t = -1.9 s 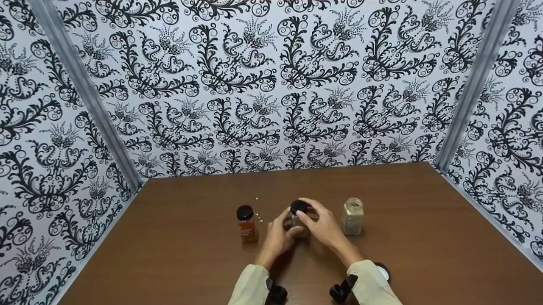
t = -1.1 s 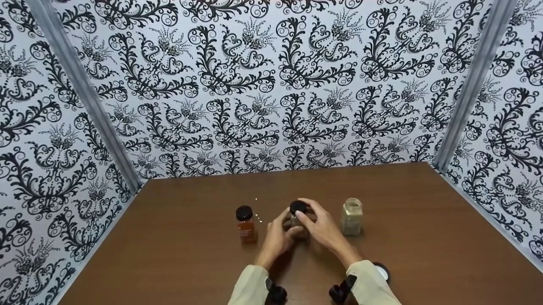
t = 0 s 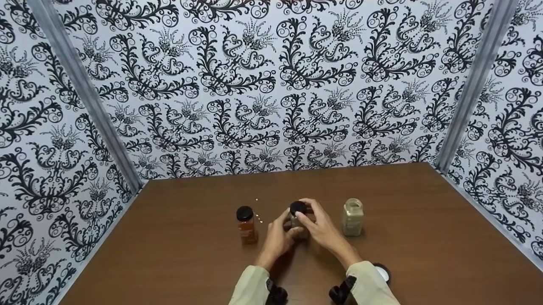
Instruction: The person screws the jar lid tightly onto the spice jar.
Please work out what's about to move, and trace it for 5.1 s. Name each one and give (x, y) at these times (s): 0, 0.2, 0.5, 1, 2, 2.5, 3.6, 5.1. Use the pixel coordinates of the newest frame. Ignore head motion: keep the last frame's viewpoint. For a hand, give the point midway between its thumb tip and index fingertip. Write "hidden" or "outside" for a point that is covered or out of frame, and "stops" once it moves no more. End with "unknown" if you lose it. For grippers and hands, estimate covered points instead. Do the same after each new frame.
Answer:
black jar lid: (382, 274) (382, 274) (382, 274) (382, 274) (382, 274) (382, 274) (379, 270) (370, 234)
left hand: (301, 218) (301, 219) (301, 219) (298, 221) (293, 234) (313, 237) (351, 228) (358, 217)
right hand: (299, 209) (299, 210) (299, 210) (298, 210) (322, 220) (349, 239) (363, 265) (364, 240)

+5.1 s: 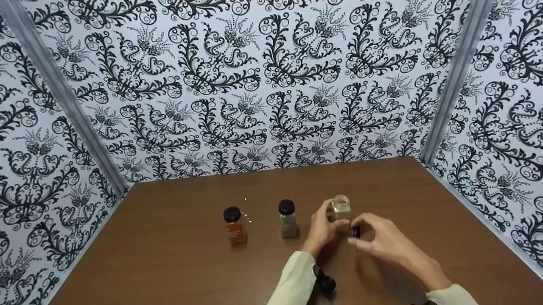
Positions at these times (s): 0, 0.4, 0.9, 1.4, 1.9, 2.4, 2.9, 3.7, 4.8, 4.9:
black jar lid: (356, 230) (343, 206) (342, 197) stops
right hand: (351, 236) (342, 205) (345, 199) (345, 200) (344, 202) (343, 203) (343, 201) stops

